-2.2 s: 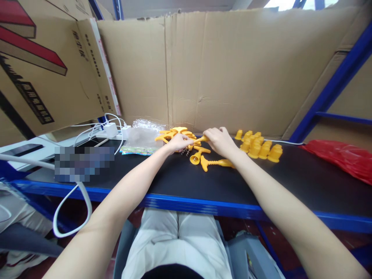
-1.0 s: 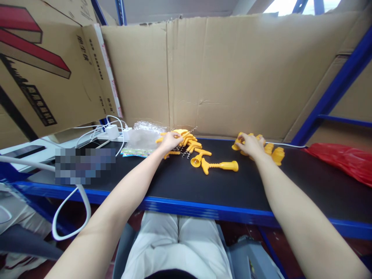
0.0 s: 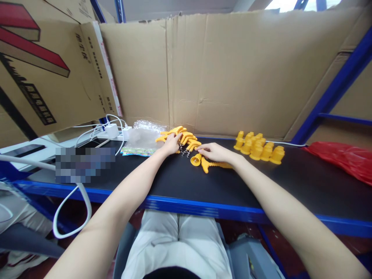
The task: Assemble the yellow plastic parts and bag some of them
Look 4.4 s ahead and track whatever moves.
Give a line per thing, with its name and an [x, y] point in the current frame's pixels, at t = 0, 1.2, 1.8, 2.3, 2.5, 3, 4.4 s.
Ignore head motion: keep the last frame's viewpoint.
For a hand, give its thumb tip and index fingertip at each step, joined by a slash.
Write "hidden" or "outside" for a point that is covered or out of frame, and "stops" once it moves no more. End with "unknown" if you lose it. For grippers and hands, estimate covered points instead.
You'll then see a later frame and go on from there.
yellow T-handle corkscrew: [201, 150] [203, 133] [192, 139] stops
yellow plastic sheath: [196, 160] [214, 139] [206, 139] [207, 139] stops
left hand: [177, 143]/[183, 134] [181, 134]/[182, 128] [193, 141]/[192, 137] [192, 142]/[192, 139] stops
right hand: [199, 151]/[198, 154] [211, 139]/[209, 136] [205, 140]/[204, 138] [206, 140]/[205, 139] [207, 140]/[205, 137] [209, 138]/[205, 137] [213, 137]/[208, 136]

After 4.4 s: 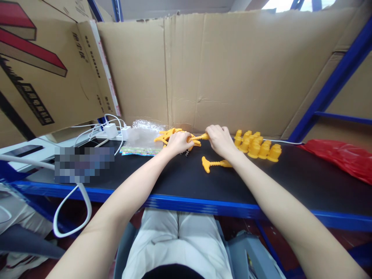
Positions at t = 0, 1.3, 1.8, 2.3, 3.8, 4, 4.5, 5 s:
yellow T-handle corkscrew: [191, 139] [177, 128] [178, 132] [178, 131] hidden hidden hidden hidden
yellow plastic sheath: [208, 136] [239, 135] [238, 142] [237, 145] hidden hidden hidden hidden
yellow T-handle corkscrew: [208, 164] [208, 164] [208, 164] [208, 164] [192, 140] [192, 140] [191, 140] [176, 133]
yellow plastic sheath: [227, 164] [227, 164] [227, 164] [227, 164] [208, 140] [208, 138] [208, 140] [223, 135]
left hand: [192, 142]/[190, 140] [174, 135]/[181, 130] [176, 138]/[182, 134] [181, 139]/[181, 131] [191, 143]/[193, 137] [192, 143]/[193, 137] [190, 143]/[191, 138] [178, 136]/[178, 131]
right hand: [212, 135]/[206, 135] [232, 138]/[240, 137] [235, 147]/[241, 149] [240, 145]/[242, 139] [206, 142]/[205, 140] [208, 139]/[206, 138] [206, 142]/[205, 140] [218, 137]/[220, 133]

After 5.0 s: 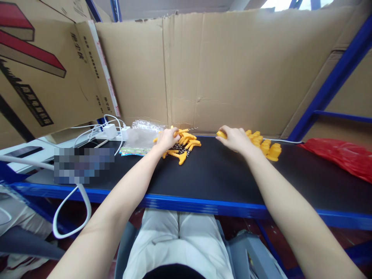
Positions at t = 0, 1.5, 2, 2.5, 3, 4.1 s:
yellow plastic sheath: [222, 135] [247, 137] hidden hidden hidden hidden
yellow T-handle corkscrew: hidden hidden hidden [178, 135] [185, 141] [187, 141]
yellow plastic sheath: hidden hidden hidden hidden [217, 147] [204, 141]
left hand: [178, 136]/[178, 131] [173, 136]/[179, 133] [173, 139]/[179, 139] [179, 136]/[180, 132] [188, 144]/[187, 142] [188, 144]/[188, 141]
right hand: [218, 137]/[220, 133] [245, 144]/[248, 143] unknown

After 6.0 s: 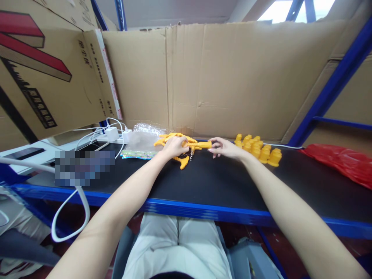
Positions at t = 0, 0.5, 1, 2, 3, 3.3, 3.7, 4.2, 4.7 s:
right hand: [208, 150]/[208, 144] [209, 138]/[210, 150] [208, 149]/[207, 144] [208, 146]/[209, 146] [207, 148]/[207, 143] [208, 148]/[208, 144] [208, 147]/[208, 144] [208, 146]/[208, 147] [209, 142]/[211, 151]

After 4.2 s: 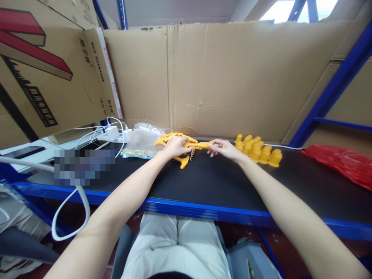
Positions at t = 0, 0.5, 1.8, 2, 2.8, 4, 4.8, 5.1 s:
yellow plastic sheath: [204, 145] [206, 145] [206, 145] [206, 146] [203, 146] [202, 147] [223, 143] [224, 144]
right hand: [208, 146]/[208, 147] [210, 142]/[211, 151] [209, 139]/[211, 150] [209, 138]/[210, 151] [206, 144]/[208, 146] [204, 153]/[204, 147] [222, 147]/[226, 148] [224, 150]/[224, 147]

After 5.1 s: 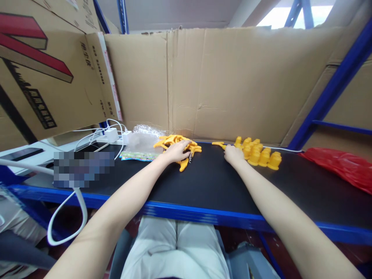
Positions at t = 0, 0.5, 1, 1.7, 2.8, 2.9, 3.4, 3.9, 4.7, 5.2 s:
yellow plastic sheath: [224, 146] [231, 145] [231, 144] [230, 144] hidden hidden [231, 145] stops
yellow T-handle corkscrew: [184, 164] [184, 164] [184, 164] [184, 164] [190, 147] [190, 141] [185, 140] [183, 140] [185, 149] [186, 148]
yellow plastic sheath: hidden hidden hidden hidden [217, 154] [215, 153] [208, 154] [207, 153] [202, 151] [202, 150]
left hand: [190, 153]/[193, 144] [190, 153]/[194, 145] [190, 154]/[194, 145] [184, 153]/[191, 152] [185, 153]/[191, 144] [188, 146]/[192, 134] [188, 141]/[187, 134] [186, 142]/[185, 135] [185, 154]/[187, 148] [186, 152]/[186, 147]
right hand: [223, 152]/[223, 149] [231, 150]/[230, 149] [225, 151]/[229, 149] [233, 144]/[232, 144] [216, 149]/[216, 149] [213, 151]/[214, 148] [211, 157]/[209, 153] [209, 158]/[208, 153] [205, 156]/[203, 148] [205, 149]/[206, 147]

